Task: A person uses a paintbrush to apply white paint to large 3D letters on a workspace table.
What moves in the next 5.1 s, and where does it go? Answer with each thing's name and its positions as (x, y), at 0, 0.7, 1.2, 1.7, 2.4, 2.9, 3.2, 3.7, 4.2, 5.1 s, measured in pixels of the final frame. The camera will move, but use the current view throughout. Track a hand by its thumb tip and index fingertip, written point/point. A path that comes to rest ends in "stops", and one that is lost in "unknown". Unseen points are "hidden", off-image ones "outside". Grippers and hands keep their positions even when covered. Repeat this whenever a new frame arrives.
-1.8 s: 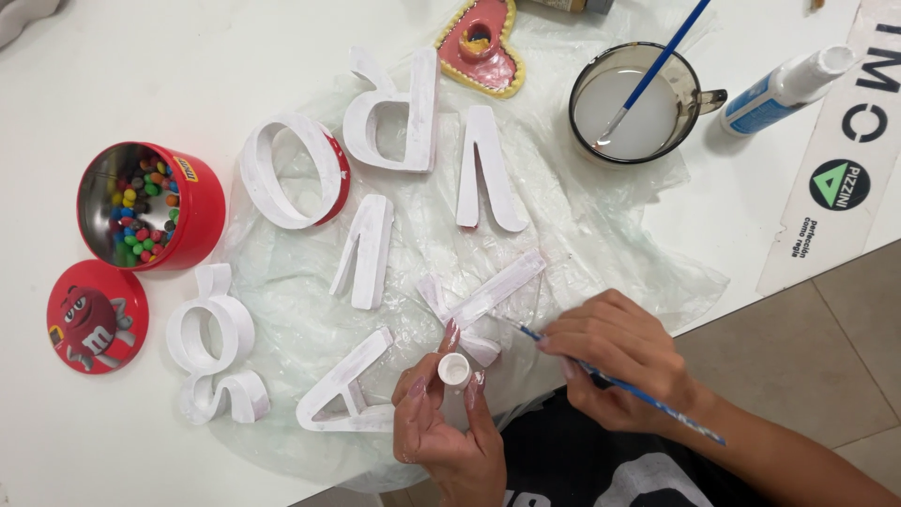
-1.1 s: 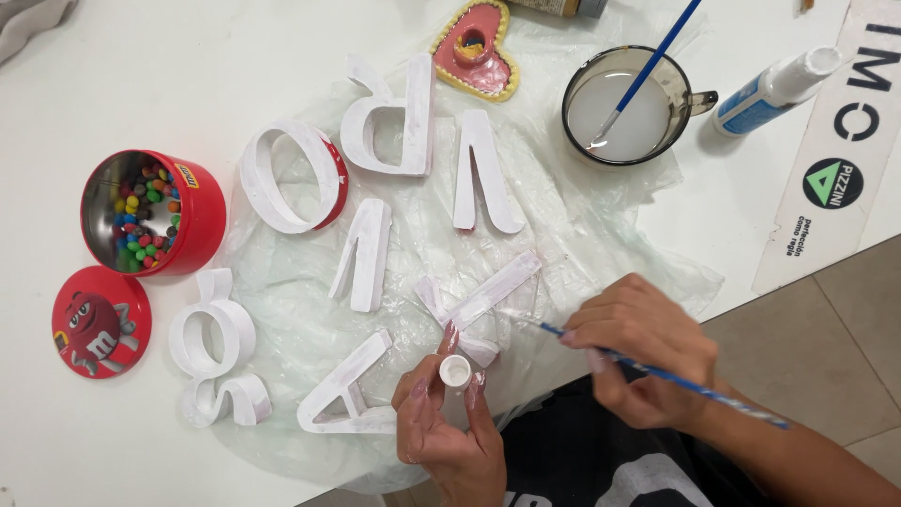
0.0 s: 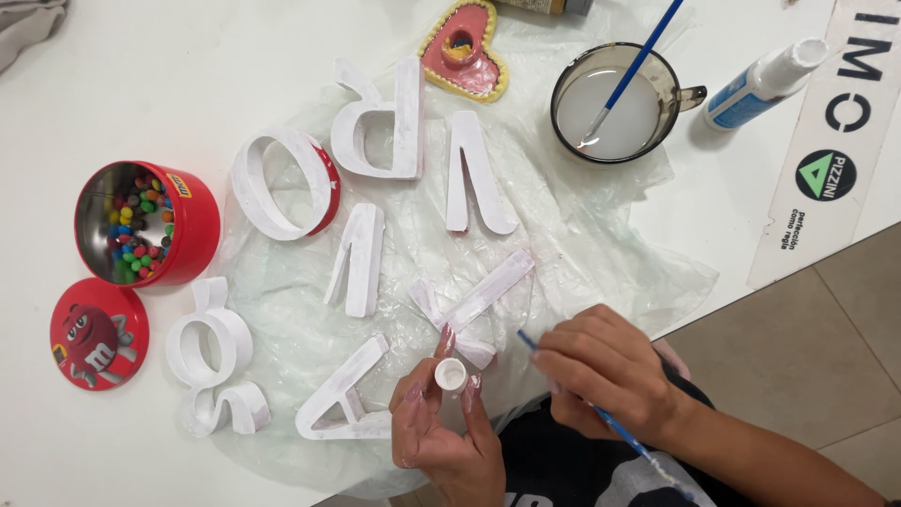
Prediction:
blue paintbrush with paint-smeared handle: (598, 410) (633, 380) (656, 354) (668, 322) (642, 358) (617, 371) (619, 358) (629, 355) (661, 347) (716, 259)
right hand: (560, 361)/(542, 360) (585, 344)/(566, 345) (594, 326)/(571, 326) (605, 300)/(581, 300) (587, 319)/(572, 320) (570, 331)/(557, 328) (575, 320)/(560, 323) (586, 315)/(564, 316) (604, 316)/(580, 315) (645, 255)/(631, 251)

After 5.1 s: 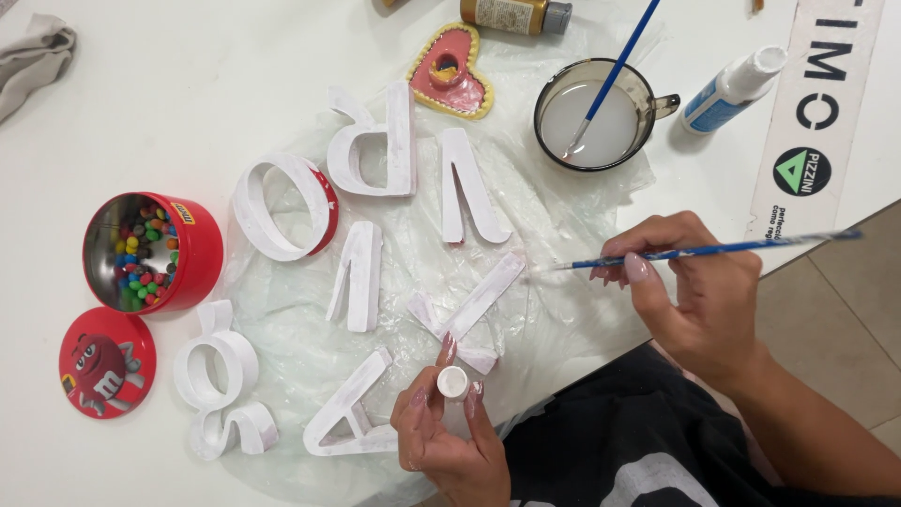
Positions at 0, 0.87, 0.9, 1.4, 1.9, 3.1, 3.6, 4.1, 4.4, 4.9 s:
blue paintbrush with paint-smeared handle: (693, 252) (653, 221) (653, 221) (636, 246) (631, 265) (570, 392) (584, 388) (626, 385) (624, 367) (648, 372)
right hand: (626, 253)/(613, 249) (602, 237)/(583, 245) (606, 234)/(589, 239) (591, 251)/(578, 255) (583, 260)/(573, 260) (526, 373)/(522, 364) (540, 360)/(529, 357) (576, 350)/(555, 359) (572, 340)/(564, 340) (591, 338)/(574, 345)

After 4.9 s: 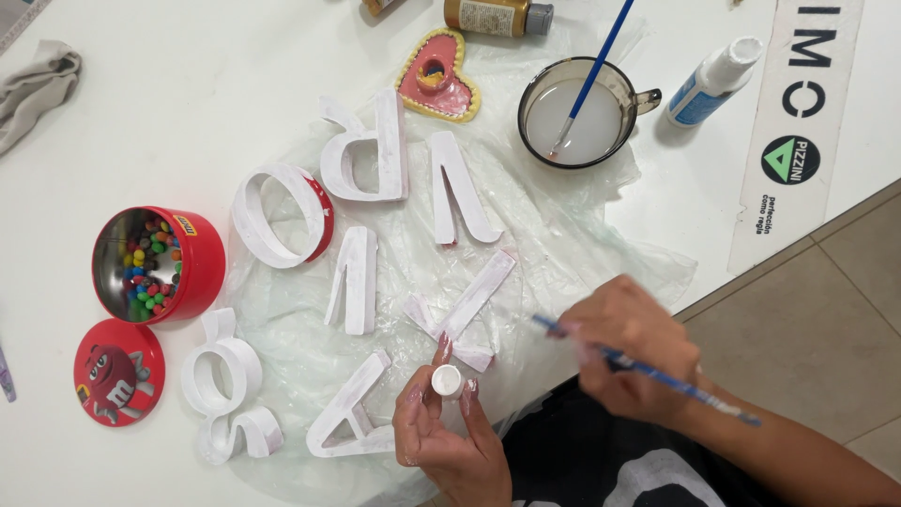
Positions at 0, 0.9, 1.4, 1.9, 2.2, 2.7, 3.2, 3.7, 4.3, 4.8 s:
blue paintbrush with paint-smeared handle: (633, 365) (616, 341) (638, 345) (598, 407) (625, 349) (630, 375) (588, 375) (582, 359) (571, 366) (567, 376)
right hand: (578, 333)/(560, 341) (572, 313)/(564, 319) (593, 309)/(587, 314) (553, 366)/(549, 357) (582, 316)/(583, 321) (588, 331)/(573, 340) (553, 368)/(557, 368) (554, 361)/(541, 353) (540, 359)/(528, 360) (537, 368)/(516, 366)

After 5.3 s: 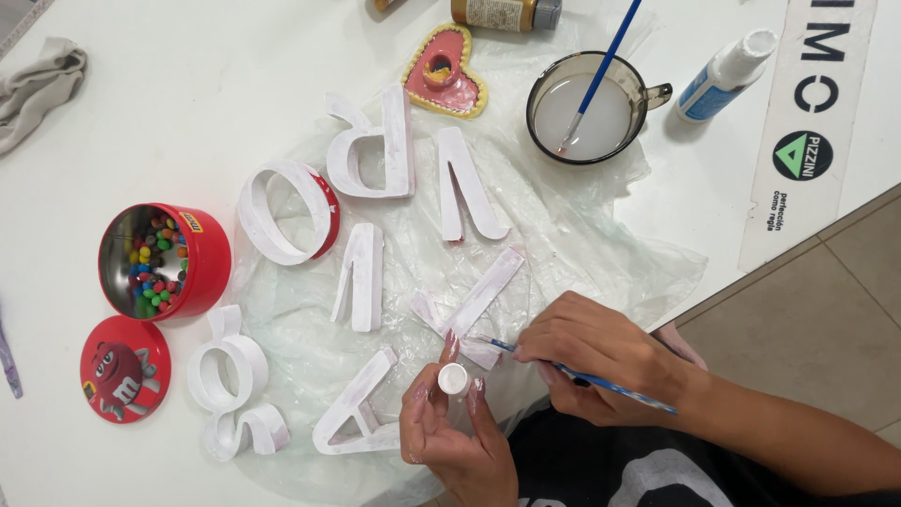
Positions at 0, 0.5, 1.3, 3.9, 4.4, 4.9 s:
blue paintbrush with paint-smeared handle: (569, 372) (576, 369) (594, 359) (518, 292) (523, 285) (521, 274)
small white paint cap: (453, 379) (453, 378) (455, 378) (462, 474) (429, 481) (392, 488)
left hand: (467, 382)/(424, 392) (467, 383)/(424, 389) (468, 381)/(425, 389) (472, 464)/(457, 453) unknown
right hand: (540, 360)/(521, 357) (547, 353)/(530, 354) (566, 342)/(546, 339) (490, 308)/(481, 312) (487, 300)/(481, 304) (488, 282)/(483, 285)

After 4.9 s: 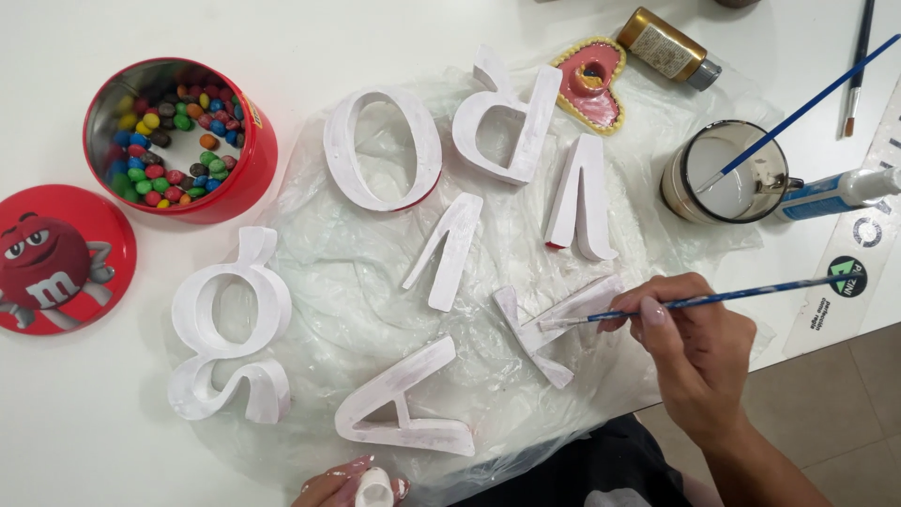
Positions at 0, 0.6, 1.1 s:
blue paintbrush with paint-smeared handle: (693, 301) (715, 307) (681, 318)
right hand: (650, 299)/(625, 300) (658, 301)/(633, 301) (630, 319)/(602, 323)

